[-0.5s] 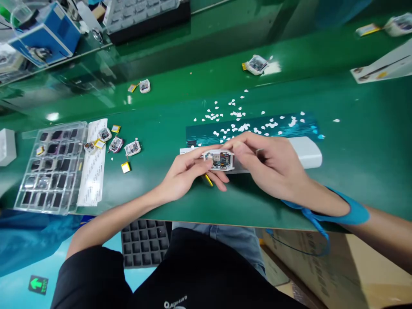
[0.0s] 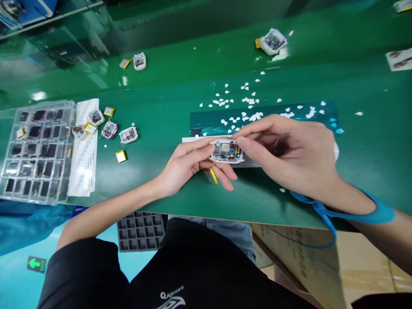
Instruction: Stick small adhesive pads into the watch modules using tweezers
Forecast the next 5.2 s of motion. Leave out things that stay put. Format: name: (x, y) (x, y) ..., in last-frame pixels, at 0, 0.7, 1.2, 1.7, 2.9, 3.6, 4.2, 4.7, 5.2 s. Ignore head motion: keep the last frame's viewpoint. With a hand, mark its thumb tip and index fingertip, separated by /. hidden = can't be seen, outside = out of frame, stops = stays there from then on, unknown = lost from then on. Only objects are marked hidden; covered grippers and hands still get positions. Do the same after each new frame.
white watch module with yellow battery: (227, 151) (220, 160) (226, 163) (227, 164) (234, 157) (235, 159) (225, 166) (195, 149) (193, 148)
metal tweezers: (283, 131) (288, 114) (282, 110) (283, 108) (294, 121) (291, 120) (305, 132) (231, 115) (244, 130)
left hand: (225, 142)/(235, 147) (225, 163)/(220, 164) (227, 167)/(232, 163) (226, 166)/(231, 160) (238, 171)/(247, 145) (237, 172)/(248, 147) (226, 159)/(233, 155) (187, 147)/(192, 145) (190, 145)/(195, 141)
right hand: (233, 140)/(232, 143) (270, 113)/(250, 130) (260, 111)/(252, 135) (264, 110)/(251, 133) (257, 128)/(255, 142) (254, 127)/(253, 144) (265, 134)/(253, 142) (213, 121)/(208, 133) unknown

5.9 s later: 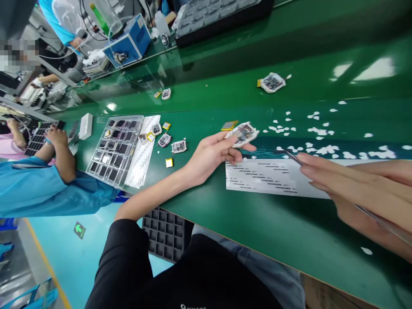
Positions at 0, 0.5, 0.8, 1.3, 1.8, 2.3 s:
white watch module with yellow battery: (243, 134) (250, 154) (248, 158) (250, 162) (259, 159) (258, 157)
metal tweezers: (351, 203) (340, 230) (323, 227) (319, 231) (319, 224) (327, 224)
left hand: (241, 135)/(245, 142) (261, 158)/(236, 157) (253, 163)/(231, 163) (259, 168)/(232, 167) (270, 166)/(246, 161) (274, 161)/(248, 157)
right hand: (328, 197)/(310, 174) (324, 221)/(273, 200) (307, 210)/(270, 192) (304, 206)/(268, 194) (286, 194)/(270, 180) (288, 192)/(275, 175)

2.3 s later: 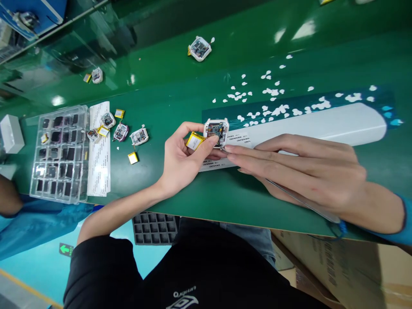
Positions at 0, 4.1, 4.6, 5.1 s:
white watch module with yellow battery: (216, 132) (148, 112) stops
metal tweezers: (283, 191) (257, 195) (277, 195) (303, 189)
right hand: (248, 163)/(231, 152) (235, 170)/(216, 152) (244, 165)/(231, 152) (280, 158)/(241, 152)

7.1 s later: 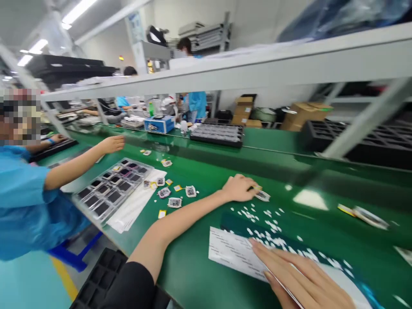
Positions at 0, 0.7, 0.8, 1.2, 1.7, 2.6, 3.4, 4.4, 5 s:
metal tweezers: (282, 285) (289, 292) (289, 293) (298, 287) (274, 273) (277, 274) (277, 284) (273, 287) (346, 272)
white watch module with yellow battery: (262, 196) (250, 193) (251, 193) (237, 175) (244, 260) (239, 267) (244, 276) (240, 280) (239, 268)
left hand: (258, 191)/(258, 188) (254, 198)/(247, 193) (252, 198)/(250, 193) (244, 175)/(243, 169) (258, 260)/(257, 250) (250, 250)/(251, 252) (256, 263)/(255, 256) (251, 264)/(247, 261) (255, 263)/(258, 263)
right hand: (269, 265)/(253, 248) (264, 263)/(249, 242) (265, 265)/(250, 241) (273, 261)/(261, 246) (266, 262)/(256, 245) (267, 260)/(254, 254) (277, 262)/(260, 241) (264, 267)/(249, 254) (321, 246)/(286, 253)

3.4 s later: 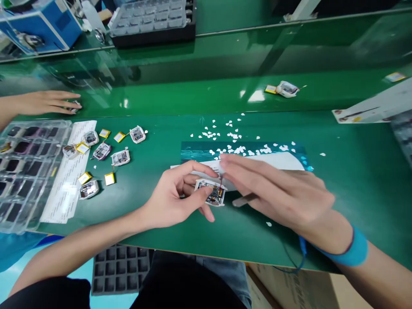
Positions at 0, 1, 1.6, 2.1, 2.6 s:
metal tweezers: (239, 199) (236, 205) (329, 164) (256, 153) (254, 156)
left hand: (218, 190)/(217, 182) (214, 192)/(208, 193) (217, 189)/(220, 188) (206, 184)/(216, 182) (208, 185)/(218, 183)
right hand: (239, 175)/(222, 164) (227, 188)/(211, 184) (300, 142)/(251, 165) (233, 157)/(236, 168) (233, 162)/(235, 172)

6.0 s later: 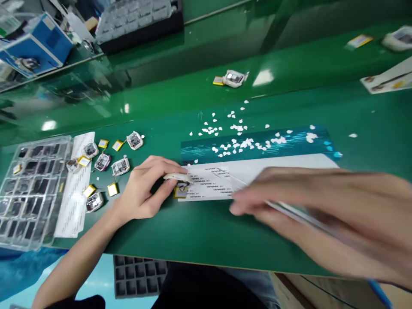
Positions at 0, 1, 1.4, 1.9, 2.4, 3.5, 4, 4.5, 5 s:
metal tweezers: (303, 218) (268, 201) (256, 195) (265, 212) (241, 225) (237, 229) (242, 220) (240, 234) (256, 249)
white watch module with yellow battery: (180, 180) (177, 184) (136, 131) (144, 144) (150, 161) (169, 168) (172, 158) (122, 106) (122, 106)
white watch module with yellow battery: (234, 78) (234, 78) (234, 78) (234, 78) (234, 78) (234, 78) (234, 78) (234, 78) (184, 98)
left hand: (176, 180)/(187, 175) (178, 179)/(187, 176) (151, 135)/(154, 137) (151, 146)/(152, 145) (170, 153)/(164, 165) (189, 167)/(180, 161) (184, 156)/(172, 145) (163, 93)/(168, 87) (184, 98)/(183, 97)
right hand: (245, 191)/(225, 185) (212, 154)/(185, 158) (240, 171)/(207, 168) (257, 188)/(217, 182) (235, 206)/(201, 197) (220, 204)/(193, 194) (219, 192)/(200, 190) (218, 206)/(199, 199) (224, 206)/(207, 197)

